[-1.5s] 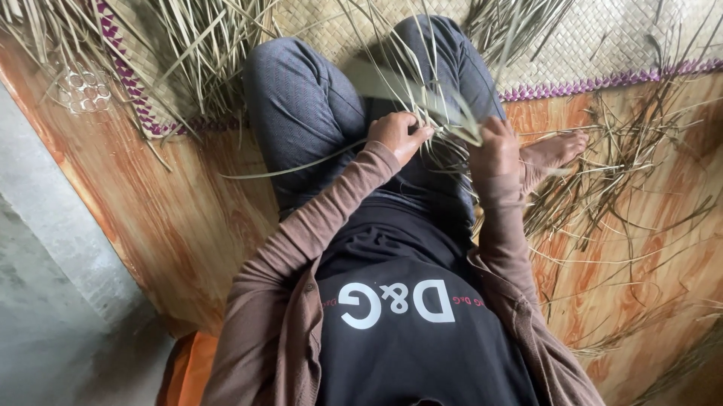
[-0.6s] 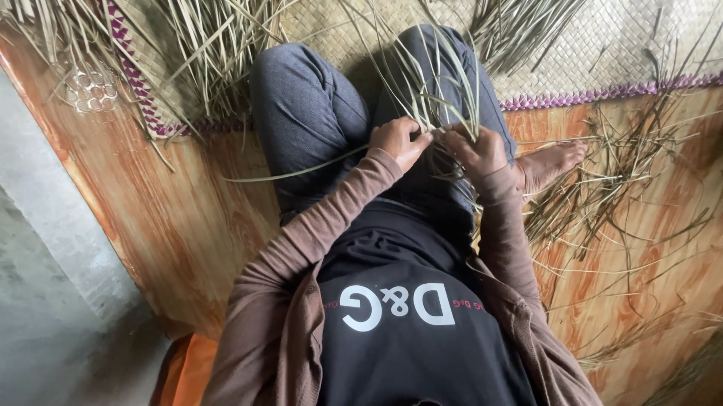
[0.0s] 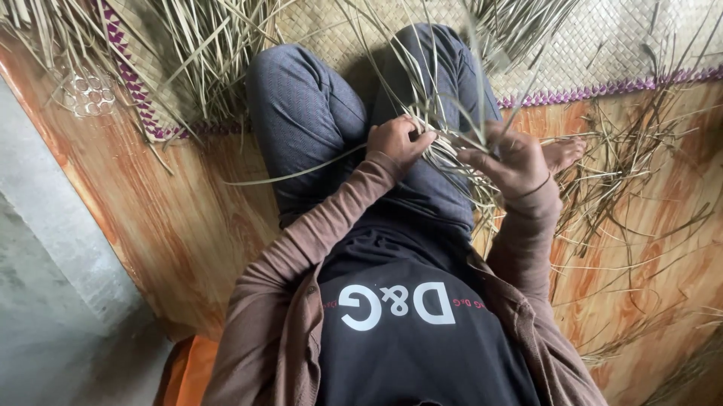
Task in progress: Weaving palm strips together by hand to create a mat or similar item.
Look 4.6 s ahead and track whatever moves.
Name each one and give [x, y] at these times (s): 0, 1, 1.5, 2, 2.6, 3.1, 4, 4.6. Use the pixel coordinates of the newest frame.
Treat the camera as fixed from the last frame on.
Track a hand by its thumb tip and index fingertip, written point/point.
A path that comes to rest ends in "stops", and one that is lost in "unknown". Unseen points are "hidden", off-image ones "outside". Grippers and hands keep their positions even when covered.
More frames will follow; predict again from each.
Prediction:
partly woven bunch of palm strips: [438, 140] [434, 130] [428, 128] [431, 127] [430, 131] [440, 137] stops
right hand: [454, 155]/[459, 152] [438, 131]/[443, 125] [423, 117]/[435, 120] [421, 135]/[435, 122] [428, 138]/[444, 131] [435, 148]/[448, 146] [429, 152]/[436, 152] [452, 134]/[447, 130]

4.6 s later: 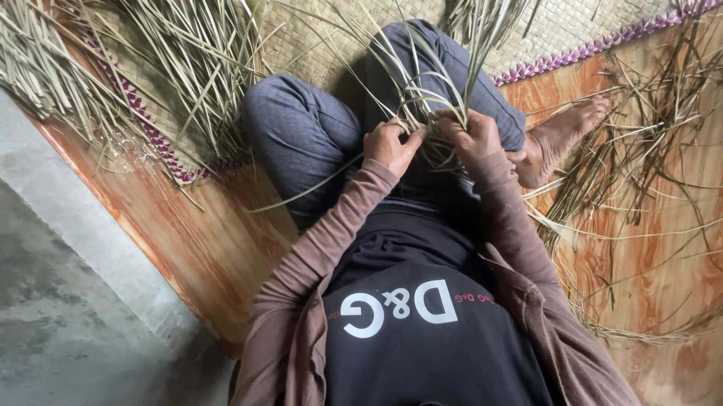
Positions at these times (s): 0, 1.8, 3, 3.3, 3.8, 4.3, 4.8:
partly woven bunch of palm strips: [429, 129] [431, 127] [416, 115] [421, 122] [418, 127] stops
left hand: [426, 133]/[412, 136] [429, 124]/[417, 130] [420, 116]/[412, 124] [417, 107]/[409, 115] [423, 105]/[412, 124] stops

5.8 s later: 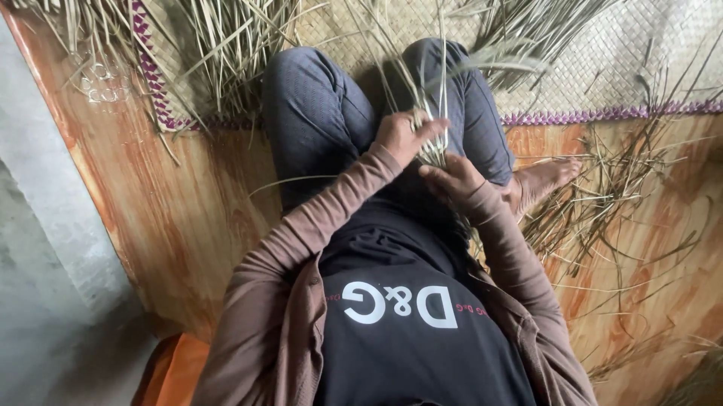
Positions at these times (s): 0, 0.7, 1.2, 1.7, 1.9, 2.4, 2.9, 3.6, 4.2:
left hand: [446, 121]/[427, 137] [425, 159]/[401, 179] [414, 25]/[413, 56] [410, 68]/[381, 44] [426, 133]/[412, 133] [433, 150]/[422, 145] [417, 150]/[413, 145] [418, 151]/[408, 146] [420, 149]/[413, 148]
right hand: [422, 172]/[433, 180] [424, 168]/[429, 159] [430, 165]/[435, 146] [437, 154]/[440, 166] [431, 155]/[441, 167] [415, 162]/[427, 164] [434, 149]/[443, 141] [428, 125]/[429, 122] [438, 163]/[444, 152]

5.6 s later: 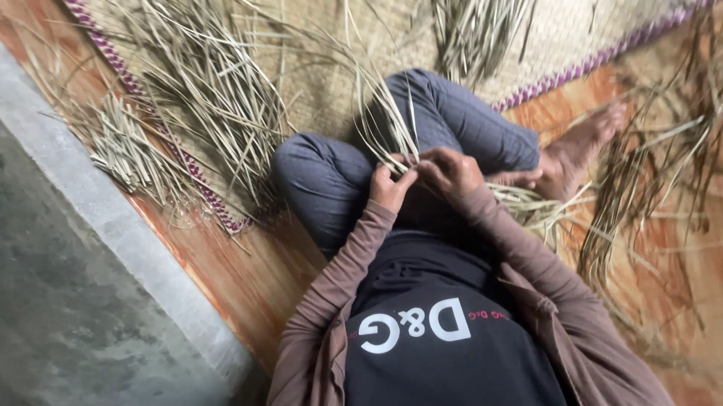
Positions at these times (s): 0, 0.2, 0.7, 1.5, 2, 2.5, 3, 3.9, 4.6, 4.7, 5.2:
partly woven bunch of palm strips: [411, 164] [416, 162] [414, 145] [438, 149] [440, 161] [431, 144] [430, 146] [431, 149] [439, 140] [440, 141] [450, 136]
left hand: [419, 172]/[412, 162] [420, 167]/[406, 150] [417, 121]/[404, 129] outside [324, 29]/[312, 35] [425, 143]/[417, 142] [436, 142]/[428, 148] [427, 143]/[428, 147] [433, 135]/[427, 150] [436, 133]/[432, 147] [390, 126]/[397, 120]
right hand: [420, 167]/[422, 158] [420, 167]/[426, 162] [416, 156]/[419, 145] [450, 142]/[450, 135] [453, 144]/[453, 137] [432, 156]/[440, 139] [436, 156]/[438, 150] [444, 150]/[444, 143] [496, 171]/[495, 153] [515, 187]/[515, 181] [612, 213]/[609, 177]

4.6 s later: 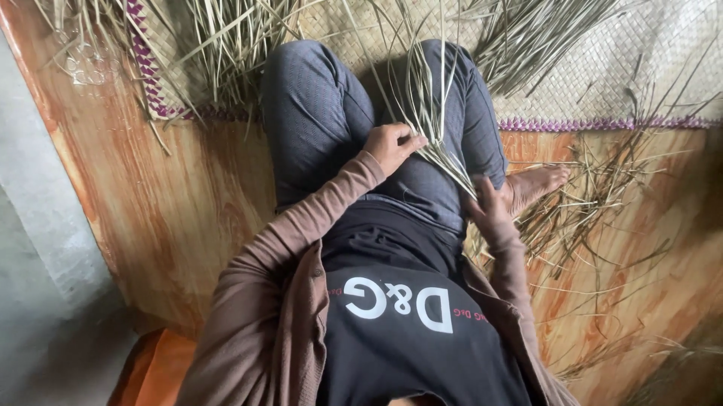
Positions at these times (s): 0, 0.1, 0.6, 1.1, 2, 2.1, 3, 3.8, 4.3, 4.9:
partly woven bunch of palm strips: [432, 148] [433, 150] [444, 150] [444, 150] [445, 147] [444, 150] [441, 137] stops
left hand: [426, 140]/[408, 149] [427, 139]/[412, 148] [396, 109]/[401, 106] [409, 149]/[410, 142] [433, 140]/[429, 138] [429, 141]/[426, 140] [430, 131]/[427, 135] [432, 128]/[427, 132] [432, 130]/[425, 133] [439, 148]/[430, 129]
right hand: [455, 196]/[460, 180] [466, 216]/[466, 211] [501, 257]/[506, 231] [479, 171]/[489, 149] [440, 160]/[458, 144] [436, 166]/[454, 148] [451, 154]/[453, 145] [451, 149]/[453, 141] [447, 156]/[449, 154] [447, 150]/[457, 139]

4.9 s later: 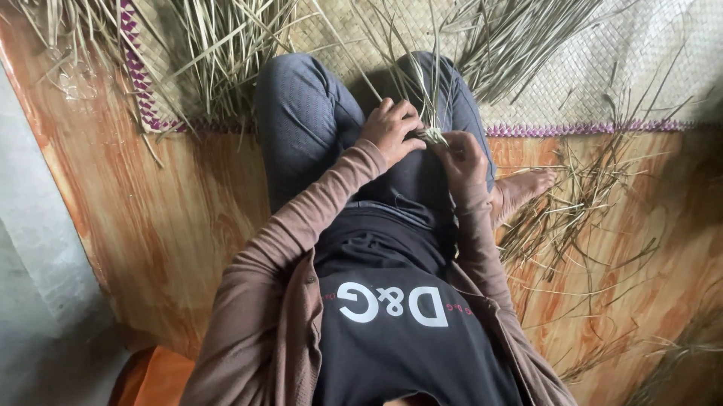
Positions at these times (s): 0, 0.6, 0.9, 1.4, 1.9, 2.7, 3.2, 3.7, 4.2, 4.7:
partly woven bunch of palm strips: [432, 136] [423, 139] [421, 144] [422, 141] [421, 147] [427, 145] [390, 151] stops
left hand: [426, 147]/[418, 128] [397, 140]/[405, 124] [403, 105]/[396, 109] [420, 97]/[395, 69] [416, 143]/[403, 144] [247, 70]/[251, 61] [281, 52]/[280, 48] outside [265, 29]/[260, 20] [262, 21]/[268, 9]
right hand: [434, 148]/[444, 136] [421, 156]/[436, 144] [420, 157]/[429, 151] [424, 157]/[430, 151] [423, 162]/[429, 157] [434, 153]/[436, 150] [460, 155]/[460, 152] [483, 143]/[483, 135] [453, 78]/[454, 68] [443, 81]/[446, 73]

